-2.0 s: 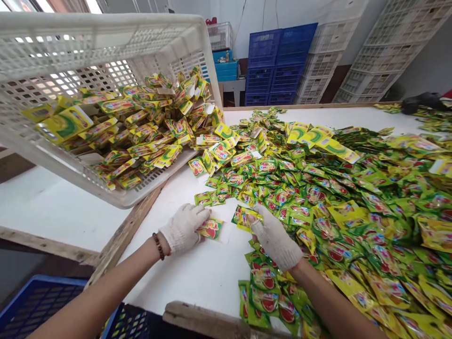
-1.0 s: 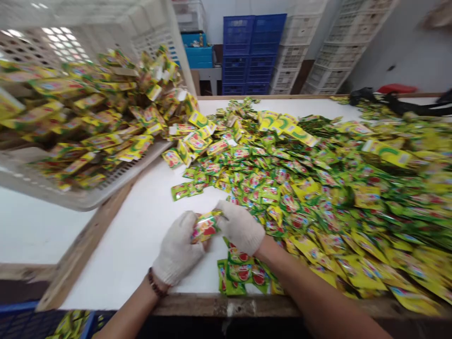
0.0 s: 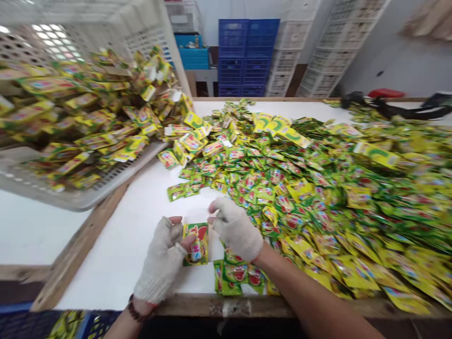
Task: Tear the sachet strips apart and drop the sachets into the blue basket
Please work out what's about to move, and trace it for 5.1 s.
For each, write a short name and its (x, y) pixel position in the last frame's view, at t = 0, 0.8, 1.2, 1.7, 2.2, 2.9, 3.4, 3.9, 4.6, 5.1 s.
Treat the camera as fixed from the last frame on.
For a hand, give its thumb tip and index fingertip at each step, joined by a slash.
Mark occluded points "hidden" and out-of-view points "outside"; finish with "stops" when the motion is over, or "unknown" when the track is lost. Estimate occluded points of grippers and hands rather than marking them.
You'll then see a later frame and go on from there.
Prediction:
small watermelon-print carton: (196, 242) (196, 275) (196, 276) (175, 277) hidden hidden hidden hidden hidden hidden
left hand: (195, 232)/(184, 221) (187, 252)/(188, 251) (184, 251)/(189, 257) (168, 264)/(173, 254) (169, 291)/(177, 264) (198, 210)/(188, 217) (189, 202)/(184, 201) (198, 206)/(191, 206) (209, 209)/(202, 210) (165, 169)/(174, 164)
right hand: (209, 218)/(208, 213) (198, 244)/(202, 253) (199, 249)/(199, 254) (222, 280)/(205, 248) (294, 251)/(292, 232) (220, 223)/(226, 223) (220, 204)/(227, 211) (214, 206)/(220, 211) (214, 207)/(215, 199) (220, 201)/(219, 204)

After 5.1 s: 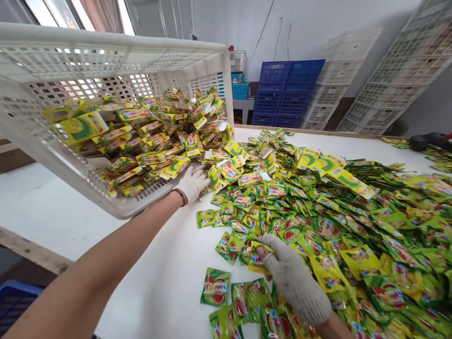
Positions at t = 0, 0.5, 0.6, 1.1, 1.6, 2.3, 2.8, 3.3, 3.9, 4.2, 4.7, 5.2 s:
small watermelon-print carton: (205, 184) (217, 264) (219, 267) (239, 281) (234, 287) (221, 330) (208, 321) (196, 332) outside outside outside hidden
yellow and green sachet pair: (259, 256) (248, 253) (246, 266) (253, 266) hidden hidden hidden hidden hidden hidden hidden hidden
left hand: (200, 190)/(209, 185) (212, 271)/(212, 252) (220, 278)/(216, 259) (233, 295)/(231, 268) (226, 295)/(227, 267) (225, 308)/(221, 275) (202, 294)/(199, 280) (199, 297)/(201, 272) (192, 303)/(197, 303) (193, 309)/(197, 306) (187, 314)/(191, 314) unknown
right hand: (259, 246)/(255, 247) (253, 248)/(249, 240) (248, 256)/(244, 253) (251, 258)/(250, 262) (249, 281)/(253, 294) (230, 316)/(228, 311) (221, 294)/(222, 285) (213, 303)/(211, 279) (211, 306)/(207, 302) (211, 306)/(209, 310) (209, 320)/(203, 319) (291, 259)/(304, 258)

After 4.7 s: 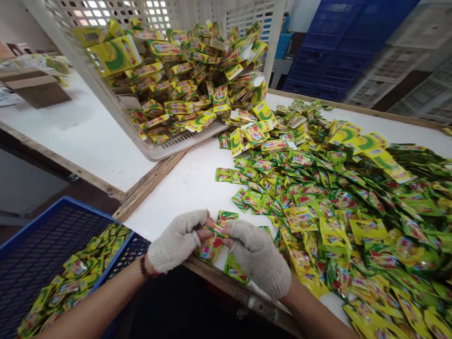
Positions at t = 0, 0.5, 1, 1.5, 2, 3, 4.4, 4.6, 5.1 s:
green watermelon sachet: (227, 218) (227, 218) (235, 205) (247, 225) hidden hidden hidden hidden hidden
yellow sachet: hidden (298, 215) (292, 216) (250, 217) (260, 213) (258, 212) hidden hidden hidden
small watermelon-print carton: hidden hidden hidden hidden hidden (226, 218) (234, 232) (236, 224) (228, 243)
right hand: (226, 236)/(220, 236) (300, 214)/(310, 216) (294, 219)/(301, 209) (256, 219)/(262, 218) (257, 212)/(251, 206) (256, 210)/(250, 206) (244, 226)/(240, 224) (249, 212)/(251, 200) (239, 224)/(239, 224)

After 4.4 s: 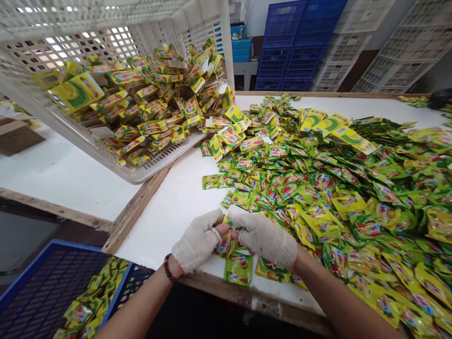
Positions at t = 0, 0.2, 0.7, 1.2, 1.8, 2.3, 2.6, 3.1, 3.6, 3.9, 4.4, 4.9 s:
small watermelon-print carton: (225, 239) (225, 231) (222, 251) (223, 258) (224, 261) hidden hidden hidden hidden hidden hidden hidden
yellow sachet: hidden hidden hidden hidden hidden hidden hidden (260, 208) (240, 228) (253, 204) (248, 217) (242, 234)
small watermelon-print carton: hidden hidden hidden hidden hidden hidden hidden hidden hidden hidden (212, 145) (224, 240)
left hand: (231, 227)/(228, 230) (223, 219)/(214, 210) (216, 234)/(212, 236) (214, 229)/(213, 240) (213, 246)/(216, 240) (199, 220)/(197, 225) (234, 203)/(227, 199) (221, 209)/(214, 211) (238, 226)/(229, 222) (236, 179)/(232, 182) (218, 158)/(220, 162) (224, 238)/(233, 210)
right hand: (234, 231)/(231, 229) (236, 216)/(236, 204) (229, 230)/(230, 230) (227, 230)/(225, 238) (243, 242)/(234, 238) (280, 224)/(288, 231) (279, 230)/(279, 232) (268, 203)/(275, 213) (249, 216)/(246, 224) (250, 202)/(249, 195) unknown

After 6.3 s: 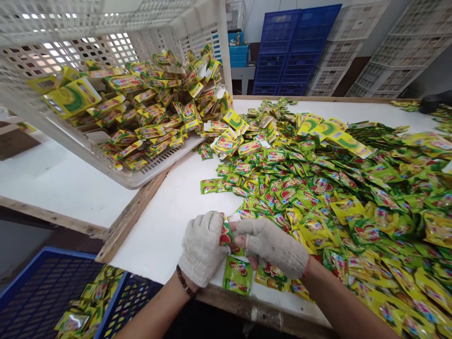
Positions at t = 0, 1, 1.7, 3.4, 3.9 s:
small watermelon-print carton: (226, 233) (215, 258) (208, 265) hidden hidden
green sachet: hidden hidden hidden (218, 236) (214, 223)
left hand: (221, 236)/(221, 218) (214, 239)/(207, 229) (206, 243)/(207, 226) unknown
right hand: (232, 237)/(234, 247) (226, 236)/(228, 231) (218, 244)/(220, 233) (293, 231)/(290, 231) (305, 250)/(303, 257)

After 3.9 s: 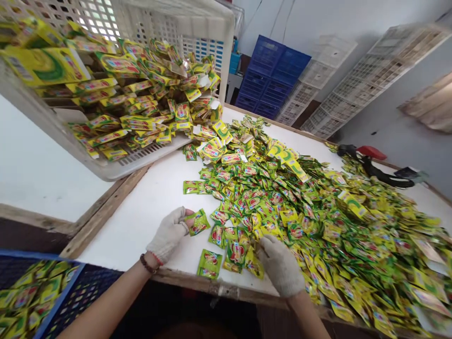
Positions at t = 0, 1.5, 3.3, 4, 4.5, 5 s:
yellow sachet: (267, 234) (207, 253) hidden (208, 220) (217, 224) (210, 226)
small watermelon-print carton: hidden hidden (184, 242) (169, 233) (182, 257) (185, 242)
left hand: (198, 219)/(194, 217) (205, 239)/(203, 244) (180, 255)/(176, 234) (171, 240)/(174, 230) (178, 251)/(178, 235) (178, 252)/(184, 229)
right hand: (262, 245)/(260, 250) (216, 239)/(212, 244) unknown

